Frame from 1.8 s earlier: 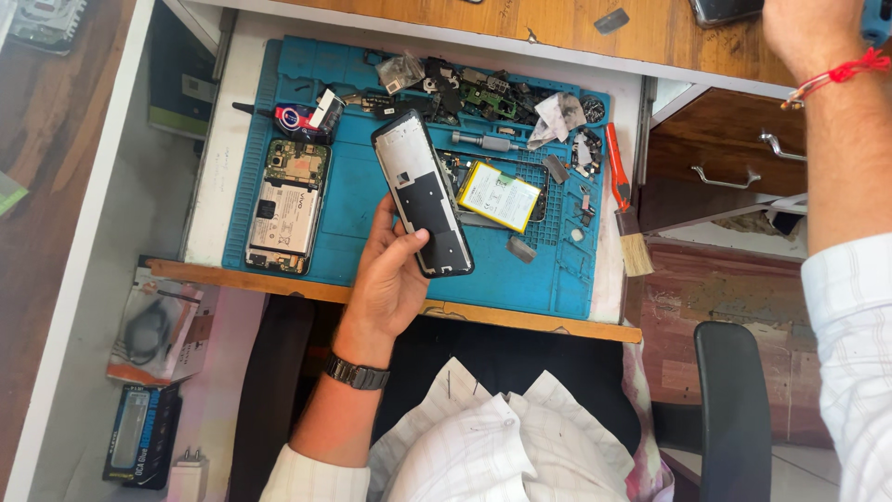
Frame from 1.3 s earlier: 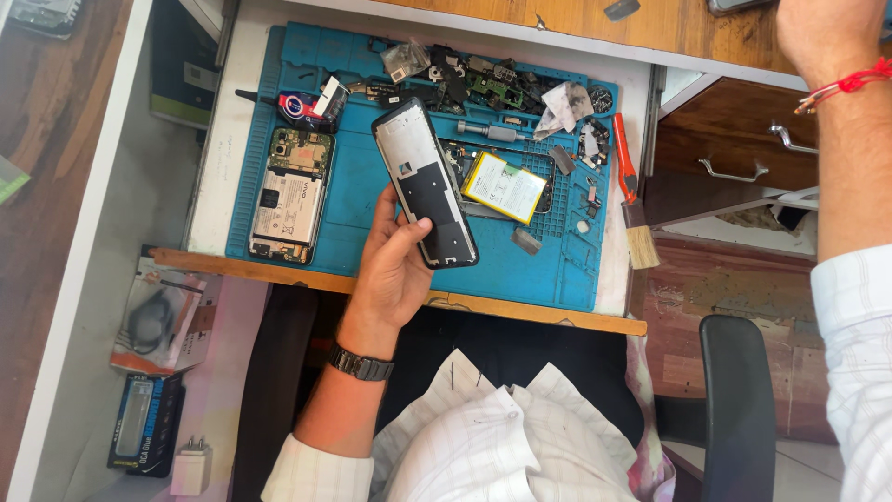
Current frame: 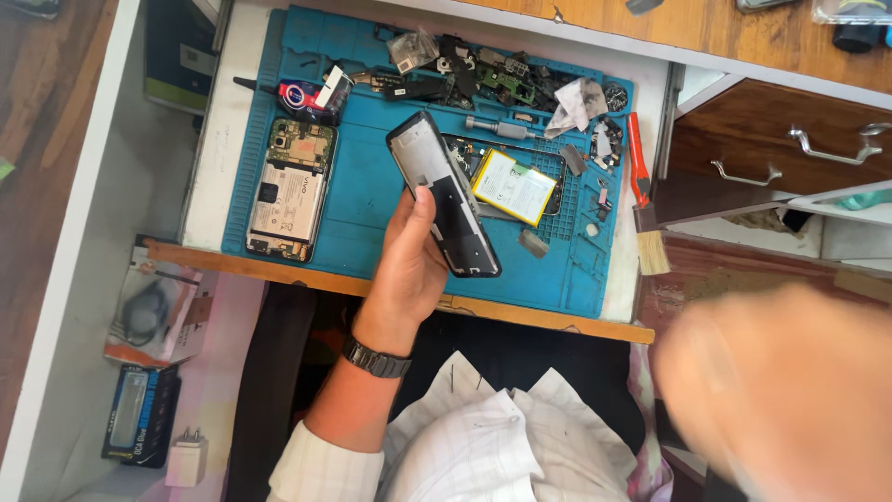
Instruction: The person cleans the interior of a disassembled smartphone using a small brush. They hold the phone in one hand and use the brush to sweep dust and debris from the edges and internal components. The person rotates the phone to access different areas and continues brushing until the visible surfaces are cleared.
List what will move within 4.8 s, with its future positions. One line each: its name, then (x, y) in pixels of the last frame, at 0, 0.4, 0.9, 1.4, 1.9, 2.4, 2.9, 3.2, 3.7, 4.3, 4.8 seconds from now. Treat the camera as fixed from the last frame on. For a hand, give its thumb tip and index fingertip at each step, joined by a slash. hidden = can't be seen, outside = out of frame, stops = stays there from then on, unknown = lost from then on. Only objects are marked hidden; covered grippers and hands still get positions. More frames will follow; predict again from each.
phone display panel with silver and black back: (443, 195) (447, 203) (447, 207) (451, 212) (462, 221) (463, 223) (452, 212) (438, 214) (429, 231) (427, 247) (451, 302)
small flat gray scraper blade: (644, 4) (644, 4) (644, 4) (597, 101) (472, 133) (471, 147) (462, 226) (459, 283) (453, 307) (494, 278) (460, 280)
left hand: (420, 191)/(446, 171) (443, 203)/(447, 175) (437, 203)/(452, 176) (437, 208)/(460, 176) (452, 224)/(476, 186) (455, 218)/(478, 179) (437, 197)/(470, 188) (421, 199)/(451, 198) (406, 215)/(439, 223) (399, 196)/(442, 219) (423, 230)/(428, 249)
right hand: (581, 310)/(572, 294) (575, 174)/(581, 147) (579, 190)/(582, 179) (596, 94)/(600, 85) (477, 144)/(472, 131) (473, 154)/(473, 143) (468, 227)/(469, 214) (467, 284)/(466, 272) (458, 308)/(456, 296) (501, 278)/(491, 268) (468, 280)/(466, 265)

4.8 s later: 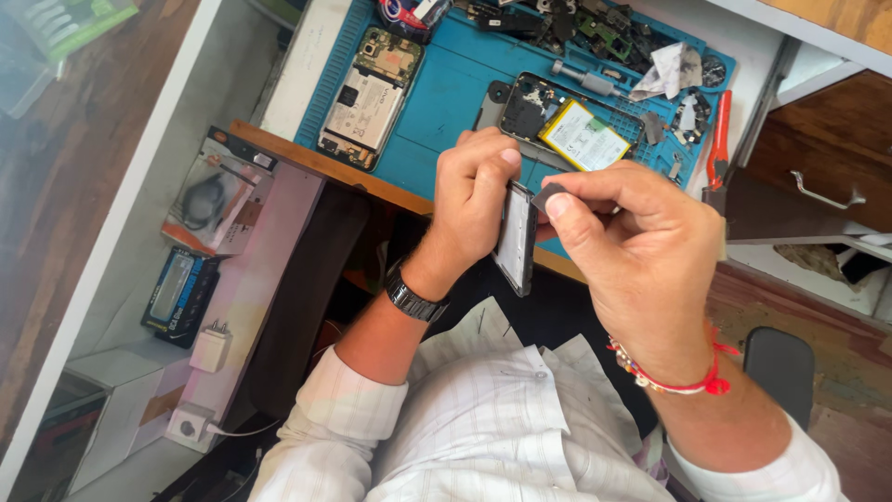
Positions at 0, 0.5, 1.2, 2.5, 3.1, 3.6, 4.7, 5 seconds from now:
phone display panel with silver and black back: (517, 234) (511, 205) (540, 179) (518, 201) (501, 178) (494, 174) (532, 194) (527, 192)
small flat gray scraper blade: (549, 197) (539, 183) (579, 193) (538, 122) (513, 256) (504, 277) (556, 149) (549, 160)
left hand: (508, 153)/(504, 178) (500, 129)/(503, 157) (536, 97)/(525, 117) (497, 99)/(543, 129) (477, 88)/(502, 150) (467, 81)/(492, 137) (530, 114)/(536, 150) (530, 106)/(529, 147)
right hand: (556, 200)/(557, 185) (545, 198)/(550, 188) (553, 197)/(567, 181) (543, 129)/(545, 122) (520, 262)/(522, 250) (512, 280)/(516, 267) (563, 155)/(566, 142) (553, 169)/(559, 158)

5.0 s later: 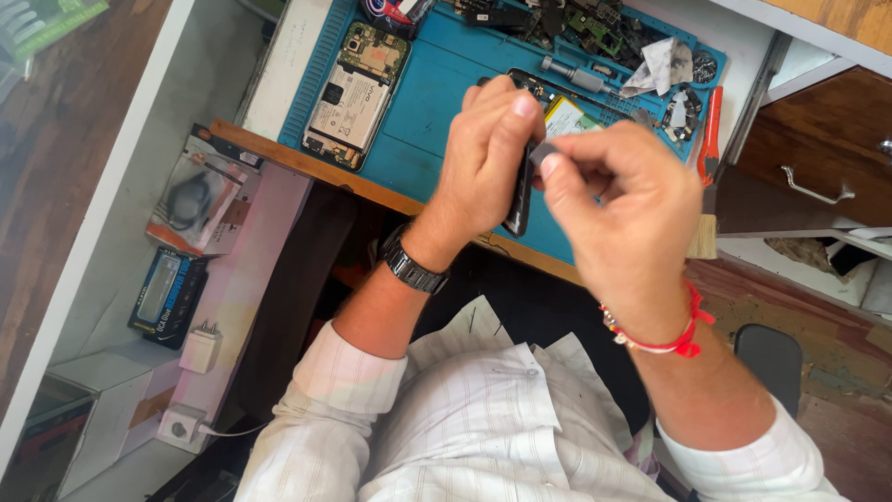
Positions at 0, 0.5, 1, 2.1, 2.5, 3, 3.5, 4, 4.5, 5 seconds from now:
phone display panel with silver and black back: (521, 188) (504, 175) (505, 168) (472, 141) (513, 157) (532, 191) (513, 171) (511, 181) (515, 181) (521, 160)
brush with orange-red handle: (708, 167) (708, 167) (708, 167) (708, 167) (834, 119) (694, 362) (726, 304) (579, 396) (682, 297) (593, 324)
small flat gray scraper blade: (542, 155) (513, 215) (538, 242) (747, 50) outside stops
left hand: (523, 101)/(523, 142) (501, 86)/(511, 135) (494, 76)/(507, 128) (469, 50)/(482, 118) (526, 61)/(528, 124) (577, 107)/(555, 158) (535, 50)/(538, 140) (536, 60)/(538, 135) (537, 60)/(544, 134) (500, 43)/(529, 111)
right hand: (548, 165)/(553, 154) (524, 213)/(529, 198) (540, 247)/(547, 230) (731, 170)/(752, 166) (743, 186)/(770, 159) (545, 260)/(545, 242) (545, 280)/(547, 253) (508, 289)/(496, 275) (525, 248)/(516, 237) (511, 284)/(531, 228)

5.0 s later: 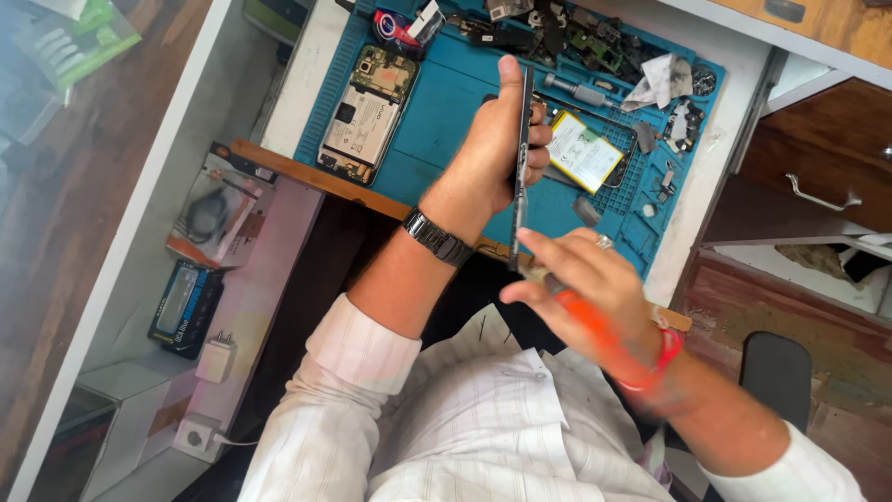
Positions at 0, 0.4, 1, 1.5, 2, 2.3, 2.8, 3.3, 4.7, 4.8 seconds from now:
phone display panel with silver and black back: (521, 167) (569, 139) (561, 152) (279, 154) (295, 163) (289, 166) (302, 169) (357, 184) (426, 189) (426, 189)
brush with orange-red handle: (592, 325) (754, 227) (778, 171) (541, 49) (456, 95) (489, 133) (489, 107) (547, 149) (687, 179) (619, 211)
left hand: (499, 56)/(528, 120) (423, 67)/(523, 86) (425, 149)/(426, 130) (224, 79)/(285, 124) (236, 83)/(294, 141) (231, 81)/(292, 142) (250, 85)/(305, 146) (320, 98)/(356, 158) (417, 102)/(431, 164) (418, 102)/(432, 165)
right hand: (513, 287)/(531, 233) (657, 192)/(659, 180) (653, 151)/(656, 137) (478, 115)/(500, 86) (422, 102)/(434, 74) (441, 185)/(429, 157) (464, 163)/(454, 143) (525, 189)/(517, 168) (634, 215)/(624, 199) (611, 241)/(609, 229)

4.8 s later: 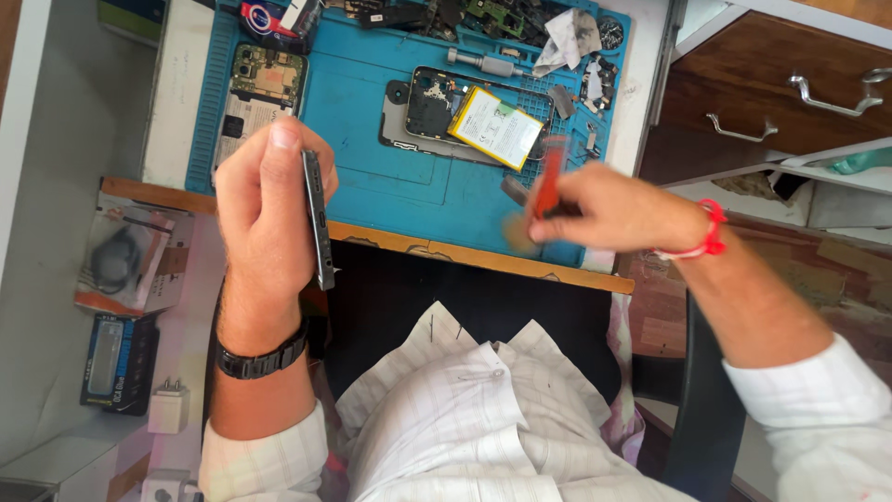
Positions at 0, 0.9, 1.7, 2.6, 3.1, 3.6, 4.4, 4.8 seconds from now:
phone display panel with silver and black back: (318, 219) (337, 226) (336, 223) (340, 238) (344, 242) (370, 242) (376, 245) (381, 247)
brush with orange-red handle: (544, 195) (555, 194) (517, 186) (743, 161) (679, 169) (677, 247) (663, 262) (616, 235)
left hand: (282, 126)/(322, 190) (305, 131)/(345, 184) (308, 128)/(344, 183) (316, 142)/(348, 195) (324, 148)/(353, 204) (357, 144)/(380, 195) (364, 148)/(385, 198) (370, 149)/(389, 202)
right hand: (539, 229)/(537, 216) (523, 238)/(525, 225) (497, 231)/(505, 225) (694, 194)/(688, 189) (649, 179)/(644, 153) (649, 263)/(647, 260) (628, 258)/(654, 265) (581, 242)/(608, 243)

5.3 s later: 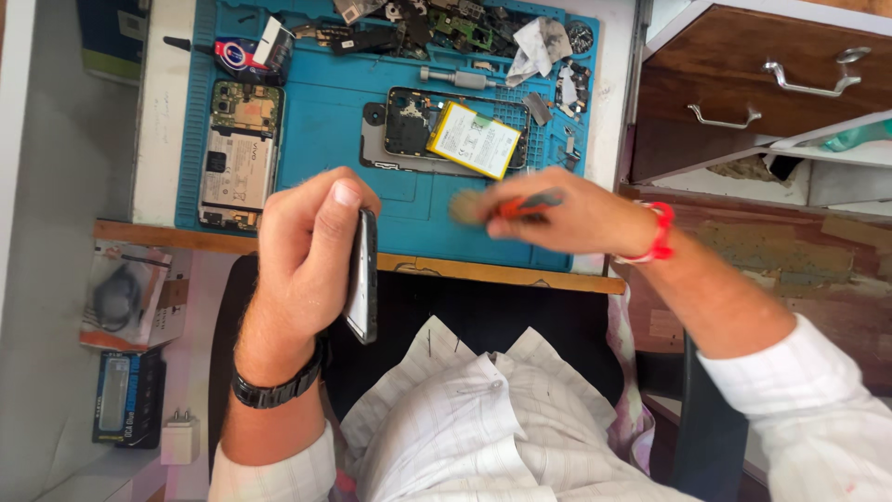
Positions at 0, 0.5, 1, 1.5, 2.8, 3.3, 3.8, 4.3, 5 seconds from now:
phone display panel with silver and black back: (362, 275) (391, 262) (457, 226) (457, 223) (486, 240) (477, 230) (470, 235) (482, 226) (488, 221)
brush with orange-red handle: (510, 208) (564, 230) (663, 317) (739, 249) (688, 264) (680, 275) (681, 264) (662, 342) (624, 424)
left hand: (347, 183)/(367, 228) (389, 171)/(407, 212) (467, 132)/(482, 178) (469, 121)/(479, 188) (514, 137)/(495, 205) (506, 131)/(493, 202) (499, 133)/(500, 201) (515, 135)/(498, 204) (516, 120)/(509, 197)
right hand: (499, 237)/(501, 225) (542, 244)/(548, 236) (512, 281)/(506, 267) (526, 281)/(517, 261) (501, 258)/(498, 244) (499, 254)/(498, 245) (496, 259)/(487, 239) (489, 291)/(498, 287) (489, 328)/(494, 320)

